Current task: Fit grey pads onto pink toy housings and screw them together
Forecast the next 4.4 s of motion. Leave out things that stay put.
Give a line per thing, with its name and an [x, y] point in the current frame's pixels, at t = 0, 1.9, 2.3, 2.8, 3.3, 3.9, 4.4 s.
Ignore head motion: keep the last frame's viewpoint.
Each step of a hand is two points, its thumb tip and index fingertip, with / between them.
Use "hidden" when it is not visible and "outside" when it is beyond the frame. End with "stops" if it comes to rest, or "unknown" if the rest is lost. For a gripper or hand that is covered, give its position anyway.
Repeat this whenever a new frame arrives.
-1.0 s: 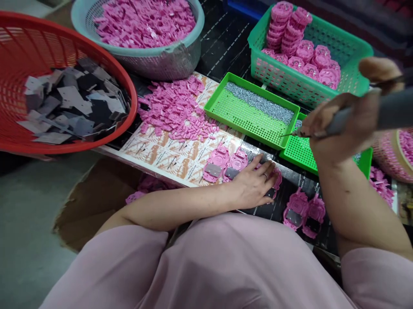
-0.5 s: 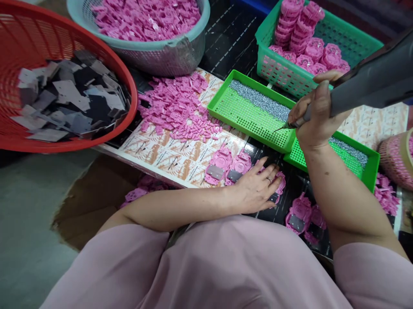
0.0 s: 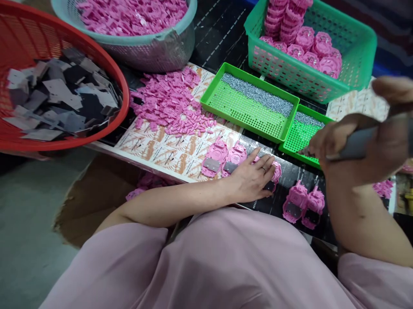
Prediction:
grey electric screwdriver: hidden hidden [387, 68] [362, 71] [356, 141] [357, 156] [357, 158]
pink toy housing with black pad: [274, 177] [249, 165] [249, 165] hidden hidden hidden hidden
pink toy housing with grey pad: [295, 203] [274, 171] [267, 165] [270, 181] stops
pink toy housing with black pad: [313, 209] [291, 193] [287, 189] [287, 183] stops
left hand: [271, 192]/[274, 166] [292, 212]/[301, 192] [288, 208]/[300, 185] [270, 184]/[274, 167] stops

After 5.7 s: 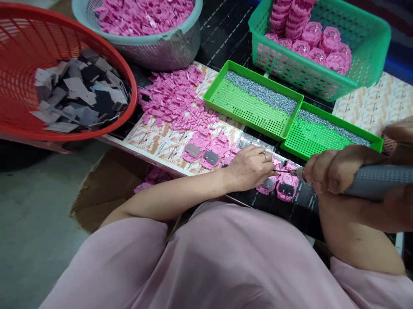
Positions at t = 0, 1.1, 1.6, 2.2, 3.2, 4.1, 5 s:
grey electric screwdriver: [374, 181] [395, 81] [368, 68] [370, 154] [363, 70] [385, 158] [389, 114]
left hand: [278, 171]/[269, 169] [271, 196]/[277, 169] [270, 196]/[278, 169] [269, 196]/[274, 170] [270, 197]/[273, 169] [278, 204]/[288, 177] [283, 201]/[292, 176]
right hand: [395, 183]/[391, 143] [372, 48]/[375, 51] [336, 59]/[332, 65] [369, 140]/[371, 113] [339, 58]/[341, 51] outside/[399, 117] outside/[402, 60]

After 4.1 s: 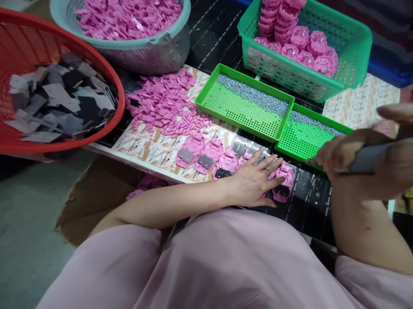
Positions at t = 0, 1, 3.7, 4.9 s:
grey electric screwdriver: [371, 159] [370, 118] [379, 189] [379, 189]
left hand: [275, 206]/[283, 178] [279, 202]/[287, 176] [227, 190]/[228, 162] [162, 161]/[171, 145]
right hand: [396, 142]/[381, 121] [396, 75]/[381, 66] [275, 203]/[278, 185] [246, 151]/[242, 143]

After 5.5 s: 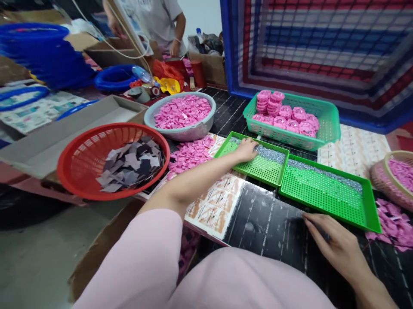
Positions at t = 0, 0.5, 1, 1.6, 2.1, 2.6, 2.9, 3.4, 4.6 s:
left hand: [258, 151]/[258, 145] [275, 169]/[277, 166] [257, 176]/[270, 176] [241, 170]/[252, 177] [246, 172]/[256, 181] [239, 149]/[243, 147] [255, 163]/[260, 157] [232, 171]/[233, 168] [228, 170]/[231, 167]
right hand: [307, 226]/[303, 217] [308, 227]/[303, 216] [307, 225]/[301, 215] [306, 225]/[302, 214] [305, 223]/[300, 213] [288, 171]/[282, 164] [268, 155]/[264, 153] [272, 178]/[270, 180] [233, 163]/[231, 163]

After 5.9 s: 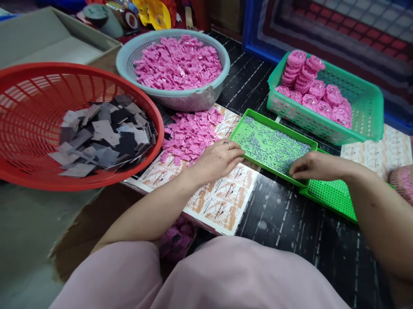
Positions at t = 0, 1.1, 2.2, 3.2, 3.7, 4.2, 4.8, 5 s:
small green screw tray: [272, 147] [274, 147] [283, 141] [292, 149] [283, 140] [280, 142] stops
left hand: [243, 158]/[244, 155] [242, 158]/[244, 154] [246, 139]/[242, 142] [257, 137]/[250, 137] [258, 137]/[252, 138] [261, 154]/[263, 150] [265, 172]/[264, 172] [265, 172]/[265, 172]
right hand: [290, 176]/[290, 179] [323, 177]/[315, 169] [305, 172]/[314, 151] [315, 179]/[321, 159] [304, 167]/[310, 153] [282, 178]/[274, 167] [277, 182]/[273, 180] [280, 181]/[274, 180]

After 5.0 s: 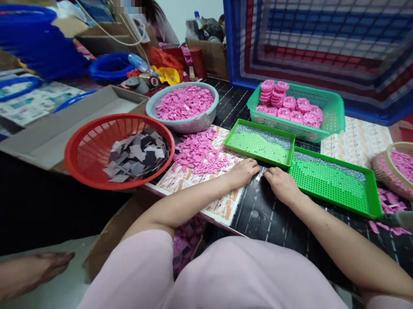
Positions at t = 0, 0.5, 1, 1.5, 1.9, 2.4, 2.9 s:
left hand: [256, 171]/[257, 172] [254, 170]/[253, 167] [253, 167]/[253, 169] [250, 163]/[252, 165] [251, 149]/[254, 149] [252, 166]/[252, 167] [242, 139]/[244, 137]
right hand: [268, 177]/[265, 178] [276, 145]/[272, 144] [272, 178]/[269, 180] [272, 174]/[270, 176] [274, 139]/[271, 136] [258, 147]/[257, 151] [270, 134]/[268, 138]

